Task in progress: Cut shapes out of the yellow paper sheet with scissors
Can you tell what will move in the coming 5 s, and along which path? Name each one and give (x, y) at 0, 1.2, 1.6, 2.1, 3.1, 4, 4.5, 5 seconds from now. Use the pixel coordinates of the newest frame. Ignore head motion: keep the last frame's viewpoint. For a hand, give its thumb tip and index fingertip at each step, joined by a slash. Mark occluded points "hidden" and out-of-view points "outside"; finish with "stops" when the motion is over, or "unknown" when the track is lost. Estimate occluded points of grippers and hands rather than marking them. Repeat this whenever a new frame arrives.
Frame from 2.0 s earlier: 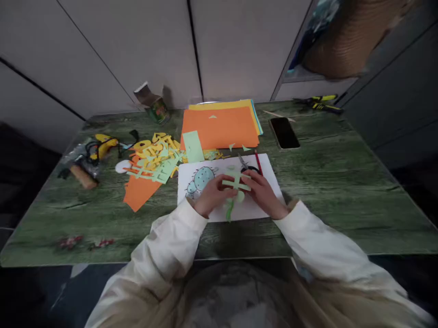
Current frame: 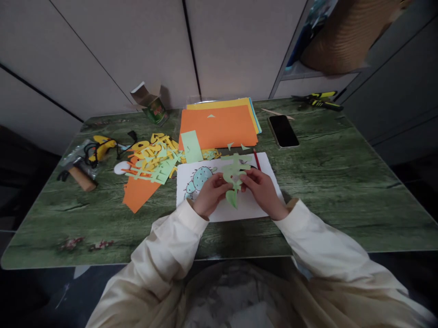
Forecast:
light green paper cutout with hearts: (235, 177) (228, 177) (227, 174) (230, 175) (230, 175) (229, 175) (235, 175) (230, 185)
right hand: (241, 176)/(241, 177) (236, 182)/(238, 184) (236, 183)/(237, 185) (238, 180)/(238, 181) (236, 182)/(240, 183) (237, 180)/(240, 186) (234, 185)/(248, 188) (229, 207)/(240, 202)

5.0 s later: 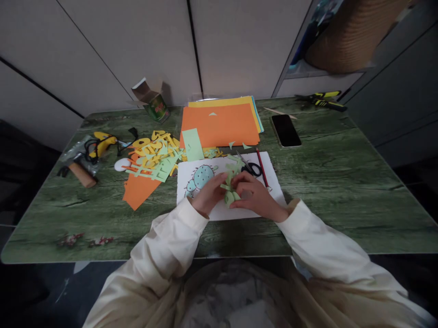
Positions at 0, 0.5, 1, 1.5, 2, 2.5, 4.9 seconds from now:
light green paper cutout with hearts: (231, 184) (224, 183) (225, 169) (231, 171) (231, 173) (250, 167) (139, 158)
left hand: (228, 175)/(233, 178) (225, 176)/(230, 174) (210, 164)/(220, 162) (215, 168)/(223, 164) (213, 166)/(222, 163) (211, 165)/(198, 149) (235, 190)/(238, 171)
right hand: (229, 206)/(241, 201) (232, 201)/(244, 198) (243, 175)/(245, 176) (247, 171)/(243, 167) (249, 170)/(244, 167) (257, 168)/(255, 166) (256, 170)/(264, 162)

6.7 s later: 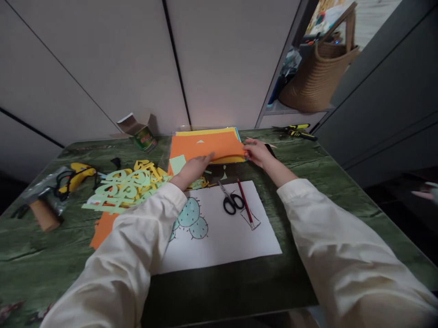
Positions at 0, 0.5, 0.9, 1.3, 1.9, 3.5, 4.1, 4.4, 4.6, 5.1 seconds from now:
stack of colored sheets with orange top: (207, 146) (205, 142) (205, 146) (201, 150) (185, 149) (213, 119) (207, 140) (205, 140) (207, 139) (207, 137)
small light green paper rectangle: (178, 165) (178, 165) (178, 165) (178, 165) (178, 165) (159, 159) (153, 161) stops
left hand: (205, 166)/(214, 154) (206, 162)/(213, 156) (206, 169)/(211, 163) (197, 171)/(204, 166) (183, 191)/(187, 181) (161, 169)/(156, 157) (192, 161)/(198, 150) (193, 158)/(200, 152) (195, 157)/(203, 154) (200, 152)/(201, 151)
right hand: (242, 148)/(245, 141) (234, 165)/(231, 153) (239, 163)/(229, 161) (241, 151)/(242, 147) unknown

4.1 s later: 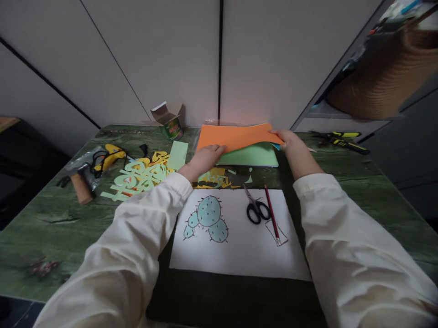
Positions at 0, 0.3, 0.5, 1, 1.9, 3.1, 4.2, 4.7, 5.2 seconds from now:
left hand: (218, 158)/(226, 147) (220, 154)/(228, 149) (223, 154)/(230, 152) (228, 149)/(228, 148) (228, 152)/(231, 149) (226, 147)/(228, 146) (223, 151)/(229, 148) stops
right hand: (267, 130)/(265, 130) (263, 142)/(256, 146) (244, 166)/(242, 158) (247, 145)/(247, 144) (254, 159)/(241, 154) (251, 154)/(240, 149) (248, 155)/(237, 150) stops

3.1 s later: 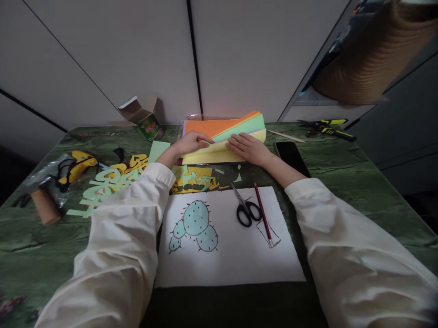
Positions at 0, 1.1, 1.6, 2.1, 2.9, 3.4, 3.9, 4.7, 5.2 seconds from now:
stack of colored sheets with orange top: (220, 128) (222, 129) (222, 128) (222, 128) (223, 128) (222, 128) (223, 129) (226, 129) (229, 159)
pale yellow paper sheet: (222, 151) (224, 154) (225, 153) (225, 152) (225, 154) (226, 154) (226, 154) (225, 153) (270, 114)
left hand: (210, 145)/(213, 144) (208, 150)/(215, 145) (209, 150)/(215, 145) (211, 151)/(215, 146) (210, 155)/(215, 147) (212, 156)/(215, 148) (209, 155)/(215, 147) (207, 149)/(217, 147) unknown
right hand: (238, 151)/(226, 147) (235, 152)/(223, 148) (233, 152)/(222, 147) (232, 153)/(223, 148) (231, 154)/(218, 151) (229, 154)/(213, 154) (229, 155)/(217, 155) (229, 151)/(228, 153) (354, 85)/(345, 85)

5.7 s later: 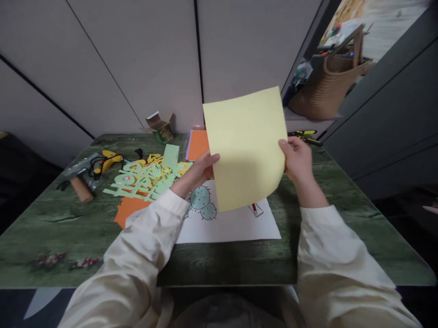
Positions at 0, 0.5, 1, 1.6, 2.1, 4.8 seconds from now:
pale yellow paper sheet: (246, 148) (237, 179) (233, 195) (220, 184) (220, 187) hidden
left hand: (220, 155)/(227, 150) (212, 189)/(216, 182) (206, 187)/(212, 183) (195, 174)/(208, 168) (212, 186)/(210, 176) unknown
right hand: (280, 141)/(281, 144) (264, 182)/(257, 175) (259, 190)/(252, 180) (251, 194)/(237, 182) (250, 193)/(244, 172) (264, 182)/(264, 175)

